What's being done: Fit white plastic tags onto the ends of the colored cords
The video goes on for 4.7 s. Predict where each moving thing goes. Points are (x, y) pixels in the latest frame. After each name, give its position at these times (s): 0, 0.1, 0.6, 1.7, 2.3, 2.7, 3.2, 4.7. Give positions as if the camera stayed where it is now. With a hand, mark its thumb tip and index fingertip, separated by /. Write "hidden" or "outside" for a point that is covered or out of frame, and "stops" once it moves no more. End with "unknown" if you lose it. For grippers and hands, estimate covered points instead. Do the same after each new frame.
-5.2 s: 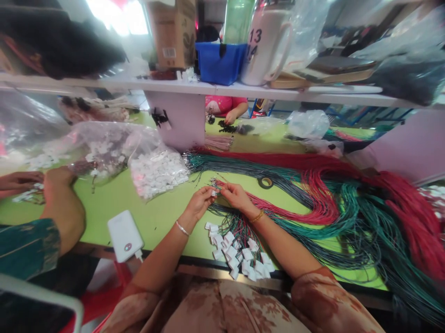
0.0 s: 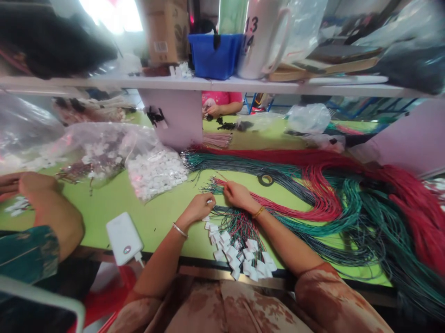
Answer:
white plastic tag: (209, 202) (209, 202) (208, 196) (212, 192) stops
left hand: (213, 203)/(216, 206) (213, 202)/(216, 206) (212, 199)/(214, 201) (213, 190)/(211, 190) (215, 190)/(213, 190) (214, 189)/(213, 191) (213, 189)/(213, 190) (216, 192)/(216, 191)
right hand: (226, 190)/(226, 192) (227, 187)/(226, 188) (222, 187)/(222, 190) (219, 190)/(219, 191) (219, 195)/(219, 195) (219, 195)/(219, 194) (222, 185)/(223, 186) (219, 196)/(224, 202)

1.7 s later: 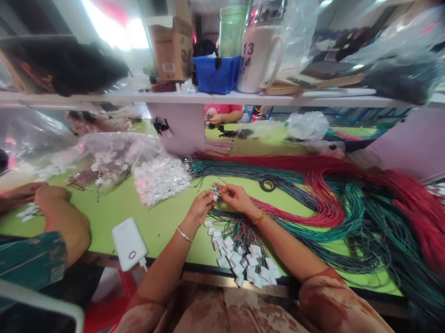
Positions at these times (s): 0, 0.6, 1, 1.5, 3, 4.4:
left hand: (216, 196)/(214, 196) (218, 196)/(216, 196) (217, 196)/(216, 197) (216, 195)/(216, 196) (219, 198)/(219, 197) (183, 192)/(187, 190)
right hand: (221, 196)/(222, 197) (222, 201)/(222, 201) (221, 201)/(221, 200) (225, 191)/(226, 192) (222, 202)/(227, 208) (219, 208)/(220, 211)

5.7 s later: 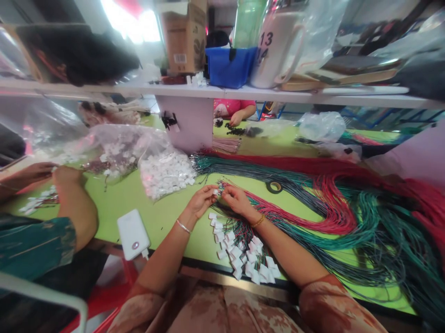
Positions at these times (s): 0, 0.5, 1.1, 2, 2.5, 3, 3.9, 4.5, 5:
white plastic tag: (216, 191) (219, 193) (220, 195) (215, 197) (223, 198) (220, 195) stops
left hand: (216, 191)/(217, 188) (221, 193)/(220, 192) (222, 194)/(221, 194) (221, 201)/(222, 200) (224, 197)/(222, 195) (222, 195)/(221, 193) stops
right hand: (223, 195)/(226, 200) (223, 196)/(225, 201) (221, 197)/(225, 201) (233, 192)/(232, 192) (224, 186)/(225, 189) (230, 199)/(230, 199) (227, 198)/(227, 200) (238, 181)/(237, 183) (227, 189)/(226, 186)

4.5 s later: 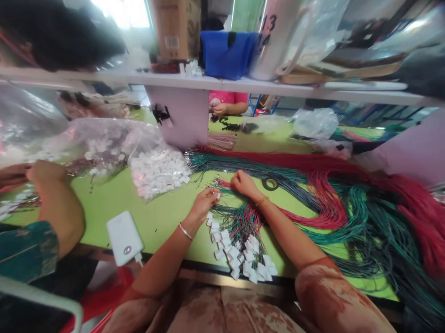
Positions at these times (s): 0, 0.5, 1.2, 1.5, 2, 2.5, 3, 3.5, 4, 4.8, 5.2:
white plastic tag: (218, 195) (218, 193) (218, 193) (220, 194) (216, 192) (249, 241) hidden hidden hidden hidden hidden
left hand: (222, 192)/(220, 192) (220, 191)/(219, 190) (220, 191)/(219, 190) (222, 192)/(222, 190) (227, 196)/(227, 194) (257, 248)/(264, 246) (216, 203)/(218, 208) (219, 203)/(219, 204) (221, 204)/(222, 208) (213, 202)/(214, 197) (216, 211)/(218, 206)
right hand: (235, 177)/(234, 180) (224, 186)/(223, 183) (227, 195)/(229, 197) (225, 195)/(228, 198) (228, 190)/(230, 195) (228, 206)/(228, 207) (229, 200)/(229, 203) (231, 204)/(230, 203) (232, 205)/(230, 203) (224, 215)/(230, 206) (225, 220)/(230, 206)

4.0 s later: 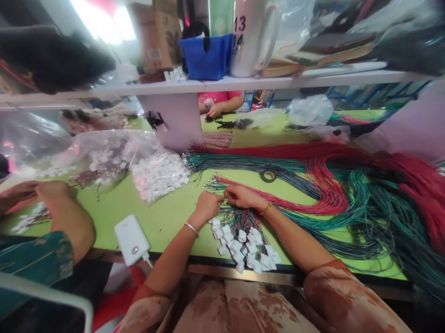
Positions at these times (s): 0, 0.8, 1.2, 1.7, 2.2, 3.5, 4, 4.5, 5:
white plastic tag: hidden hidden hidden hidden hidden (193, 180) (206, 184) (210, 187) (213, 191)
left hand: (220, 202)/(222, 205) (212, 200)/(212, 196) (215, 209)/(217, 204) (216, 207)/(213, 206) (219, 205)/(216, 204) (196, 181)/(195, 176) (206, 186)/(206, 180) (211, 187)/(210, 185) (214, 189)/(212, 188)
right hand: (230, 201)/(229, 200) (223, 212)/(229, 203) (224, 217)/(229, 203) (230, 209)/(232, 209) (223, 193)/(220, 191) (214, 193)/(214, 195) (216, 190)/(217, 192) stops

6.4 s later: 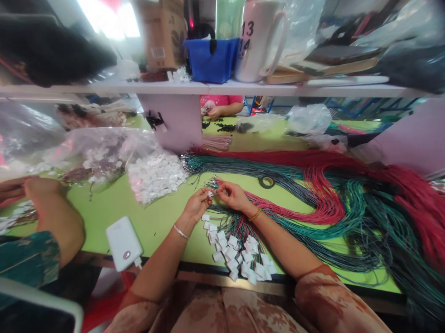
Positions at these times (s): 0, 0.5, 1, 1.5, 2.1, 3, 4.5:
left hand: (211, 193)/(209, 191) (213, 193)/(211, 192) (215, 193)/(212, 193) (214, 194)/(212, 193) (215, 195)/(213, 194) (214, 193)/(213, 193) (262, 259)/(267, 248)
right hand: (219, 195)/(219, 195) (216, 197)/(216, 197) (222, 187)/(222, 190) (229, 183)/(230, 185) (221, 181)/(223, 184) (223, 198)/(223, 198) (227, 185)/(226, 188)

